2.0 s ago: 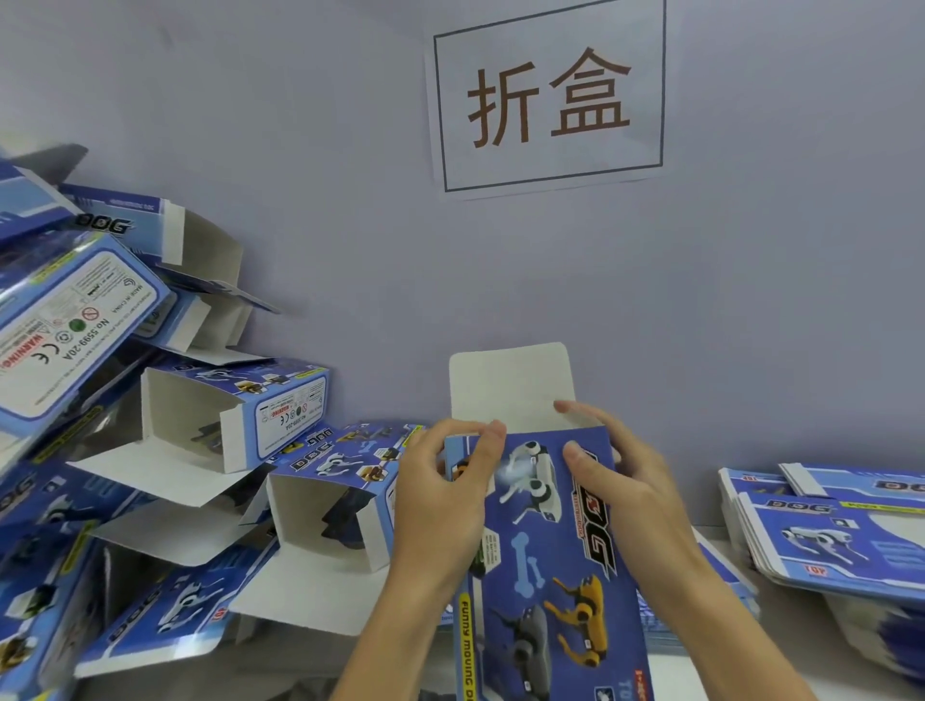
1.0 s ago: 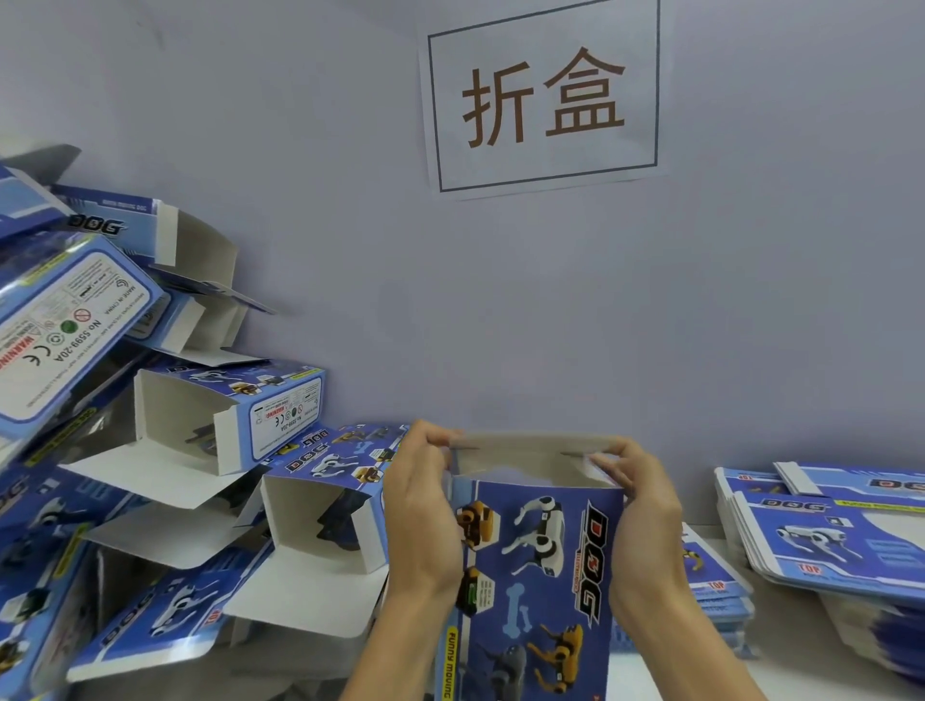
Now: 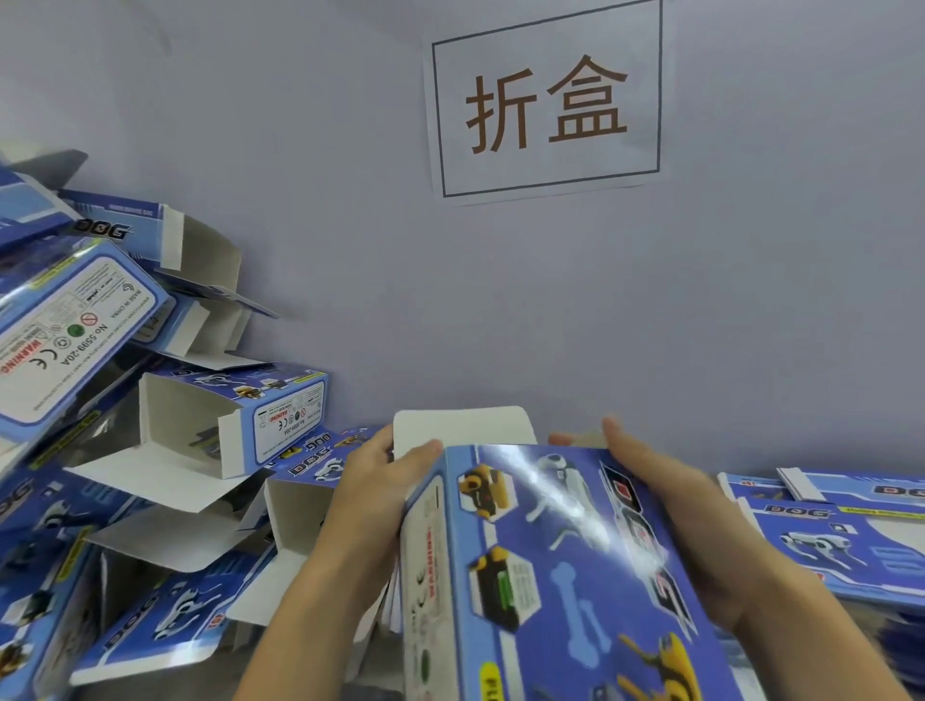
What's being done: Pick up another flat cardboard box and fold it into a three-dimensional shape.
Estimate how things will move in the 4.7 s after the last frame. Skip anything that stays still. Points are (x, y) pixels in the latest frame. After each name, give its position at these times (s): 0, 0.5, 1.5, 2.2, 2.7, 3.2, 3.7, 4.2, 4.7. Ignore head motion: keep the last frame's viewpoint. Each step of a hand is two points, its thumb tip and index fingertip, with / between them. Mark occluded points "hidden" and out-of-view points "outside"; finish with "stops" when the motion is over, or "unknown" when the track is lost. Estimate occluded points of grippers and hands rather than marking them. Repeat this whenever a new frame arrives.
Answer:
blue robot dog cardboard box: (567, 593) (616, 632) (569, 602) (551, 537) (540, 589) (529, 596) stops
left hand: (441, 442)/(454, 441) (504, 461)/(514, 471) (484, 418)/(502, 419) (514, 430)/(500, 381) (468, 452)/(465, 432) (439, 452)/(450, 474) (481, 439)/(482, 441) (494, 448)/(493, 451) (487, 448)/(495, 455)
right hand: (592, 419)/(545, 469) (572, 478)/(555, 479) (644, 437)/(636, 425) (596, 410)/(586, 370) (569, 452)/(557, 450) (584, 456)/(554, 476) (565, 454)/(558, 455) (560, 458)/(555, 460) (555, 479)/(558, 480)

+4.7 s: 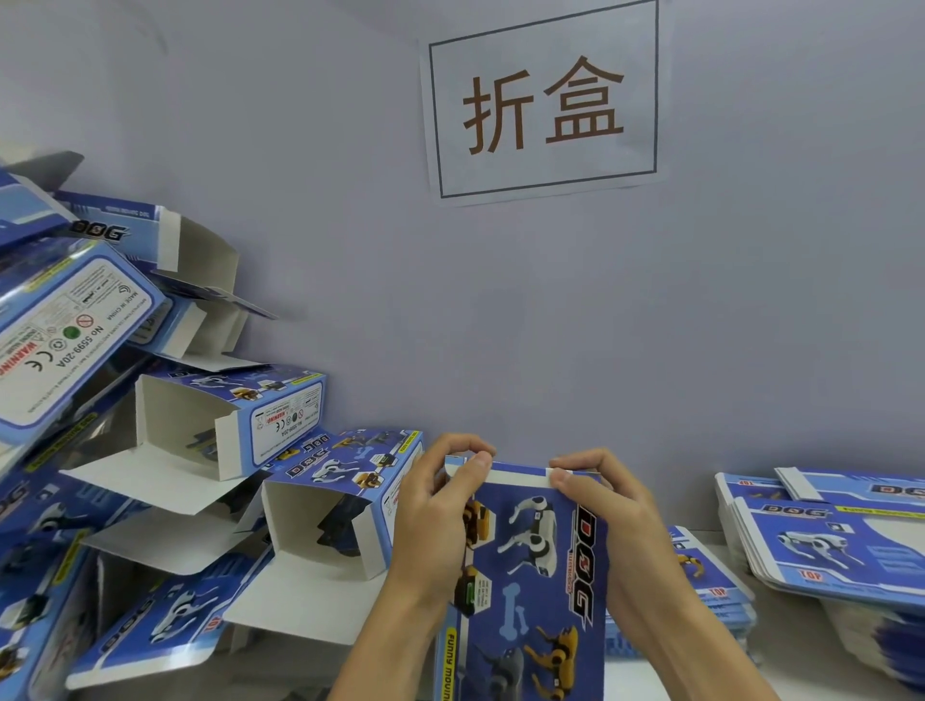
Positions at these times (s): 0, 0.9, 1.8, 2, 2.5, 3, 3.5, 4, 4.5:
blue robot dog cardboard box: (525, 595) (528, 598) (520, 595) (519, 595) (514, 580) (579, 488) (450, 400) (455, 516) (544, 459)
left hand: (485, 448)/(493, 456) (489, 445)/(508, 446) (506, 481)/(495, 451) (507, 482)/(490, 450) (471, 439)/(462, 447) (490, 446)/(481, 459) (415, 436)/(385, 416) (388, 413)/(381, 433) (522, 490)/(488, 450)
right hand: (553, 479)/(555, 480) (569, 482)/(563, 493) (570, 485)/(553, 471) (563, 487)/(555, 457) (511, 551)/(542, 438) (626, 436)/(641, 422) (602, 432)/(564, 433) (572, 484)/(528, 454) (600, 440)/(594, 440)

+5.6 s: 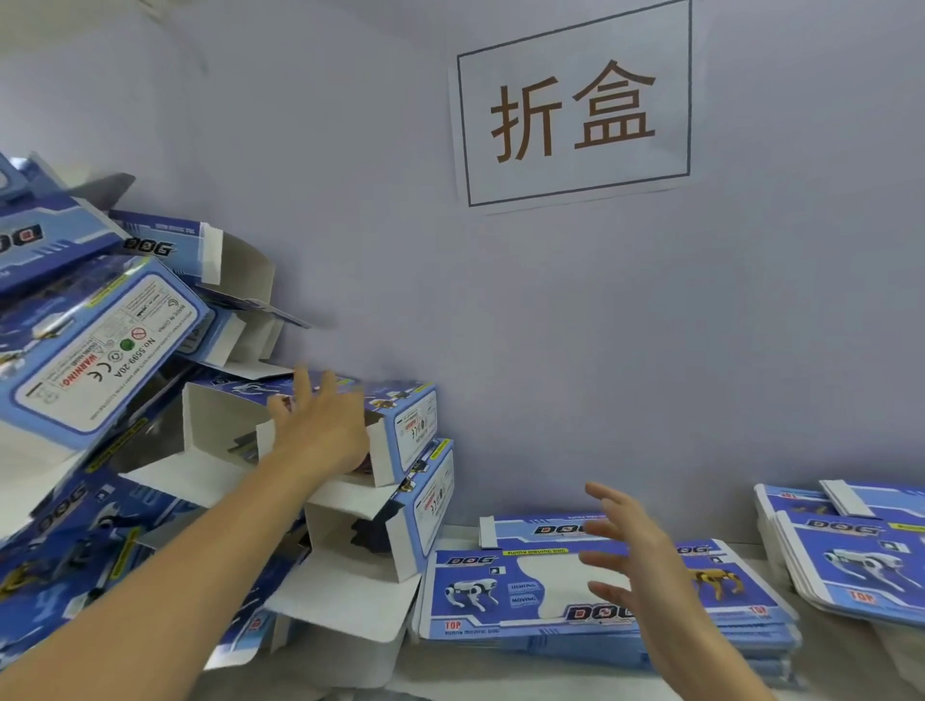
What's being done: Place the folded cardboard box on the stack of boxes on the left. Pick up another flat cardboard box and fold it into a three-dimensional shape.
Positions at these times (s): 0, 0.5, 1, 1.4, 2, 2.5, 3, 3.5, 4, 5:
blue robot dog cardboard box: (596, 581) (596, 581) (596, 581) (596, 581) (603, 585) (611, 572) (607, 537) (593, 490) (598, 507) (603, 548)
blue robot dog cardboard box: (379, 513) (379, 513) (357, 521) (359, 516) stops
left hand: (344, 424)/(357, 379) (419, 471)/(435, 406) (403, 539)/(419, 490) (402, 581)/(438, 529) (553, 493)/(560, 488) (491, 493)/(518, 502) (435, 458)/(463, 451) (508, 443)/(475, 410) (540, 450)/(512, 408) (530, 420)/(508, 384)
right hand: (606, 492)/(581, 480) (582, 581)/(574, 544) (579, 586)/(568, 551) (578, 586)/(570, 555) (536, 626)/(543, 564) (571, 594)/(565, 566) (604, 527)/(591, 518) (691, 411)/(669, 417) (654, 427)/(650, 413) (596, 477)/(604, 401)

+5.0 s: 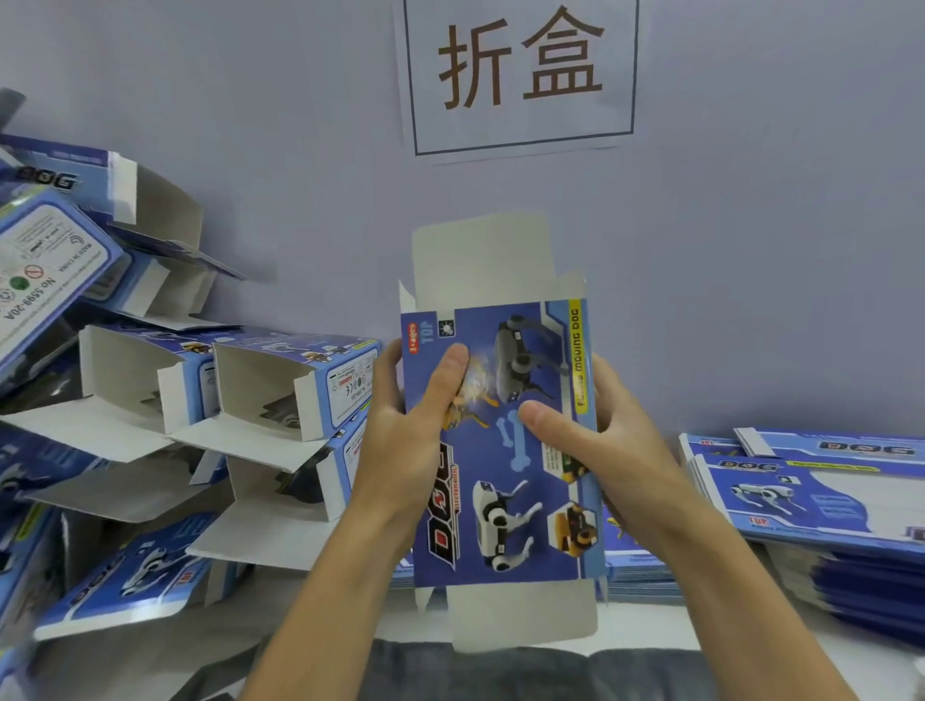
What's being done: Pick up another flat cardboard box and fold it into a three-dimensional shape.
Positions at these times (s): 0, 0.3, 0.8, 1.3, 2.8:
blue robot dog cardboard box: (503, 441) (528, 463) (496, 481) (490, 483) (494, 489)
left hand: (460, 354)/(443, 324) (510, 387)/(461, 316) (477, 359)/(427, 306) (442, 334)/(455, 357) (391, 341)/(445, 352)
right hand: (524, 411)/(538, 344) (559, 367)/(590, 323) (502, 396)/(564, 311) (509, 392)/(530, 333) (584, 376)/(541, 366)

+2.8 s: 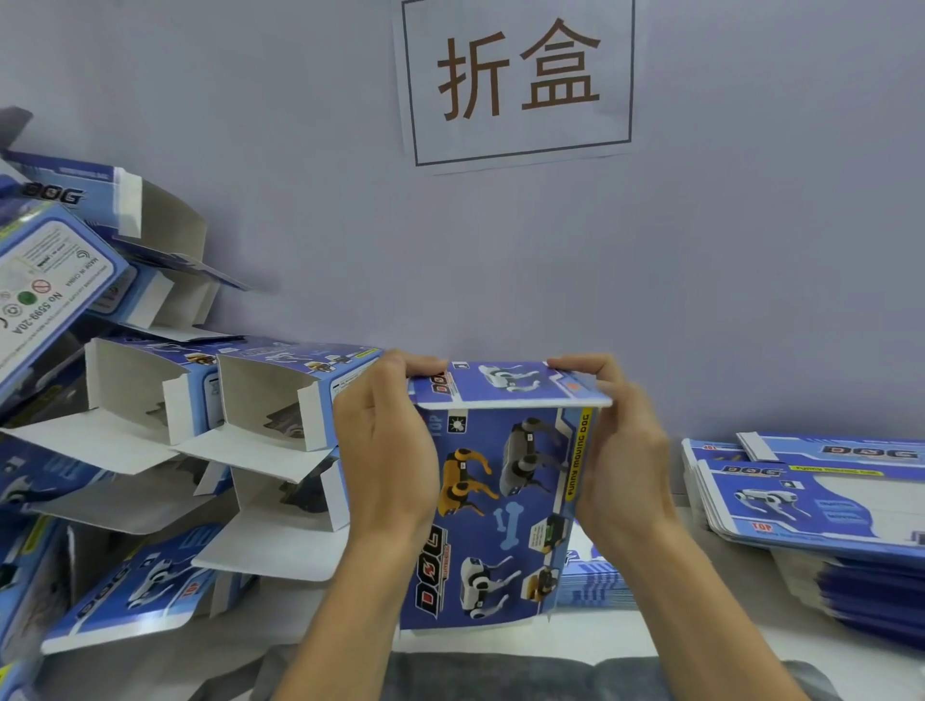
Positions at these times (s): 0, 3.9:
blue robot dog cardboard box: (499, 499) (518, 587)
left hand: (395, 353)/(448, 362) (407, 451)/(410, 461)
right hand: (586, 385)/(543, 375) (524, 485)/(503, 492)

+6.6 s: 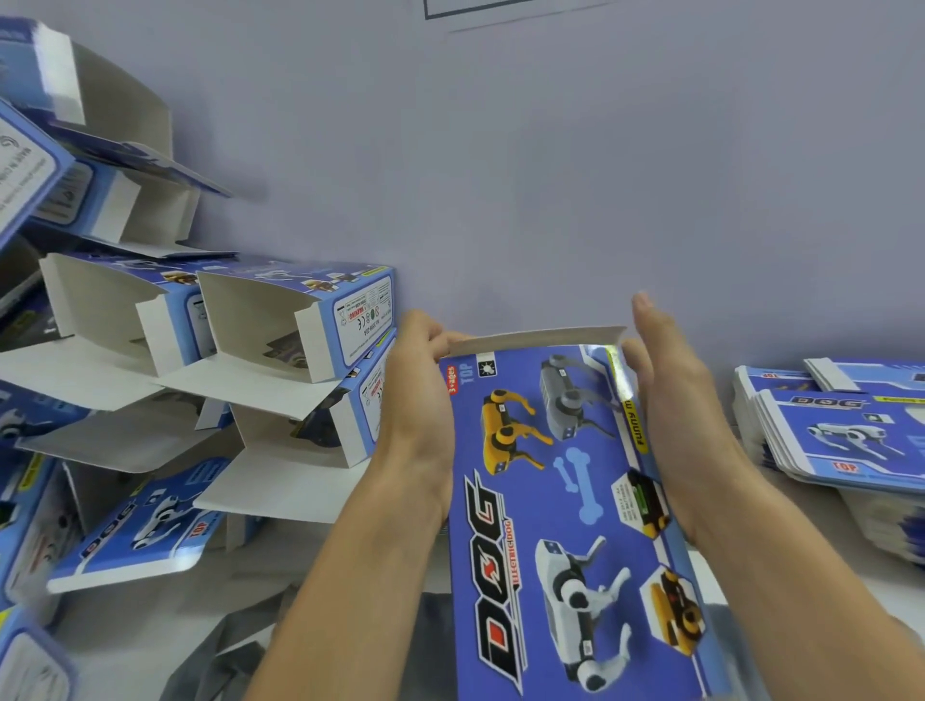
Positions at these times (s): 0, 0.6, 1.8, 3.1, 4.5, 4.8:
blue robot dog cardboard box: (564, 503) (580, 504) (580, 508) (560, 512) (567, 491) (548, 492)
left hand: (452, 324)/(489, 357) (503, 312)/(516, 339) (489, 337)/(525, 342) (471, 341)/(512, 346) (505, 326)/(516, 349) (507, 322)/(510, 337)
right hand: (609, 314)/(587, 357) (594, 310)/(560, 358) (599, 304)/(582, 342) (604, 325)/(576, 334) (611, 317)/(615, 351) (614, 312)/(586, 319)

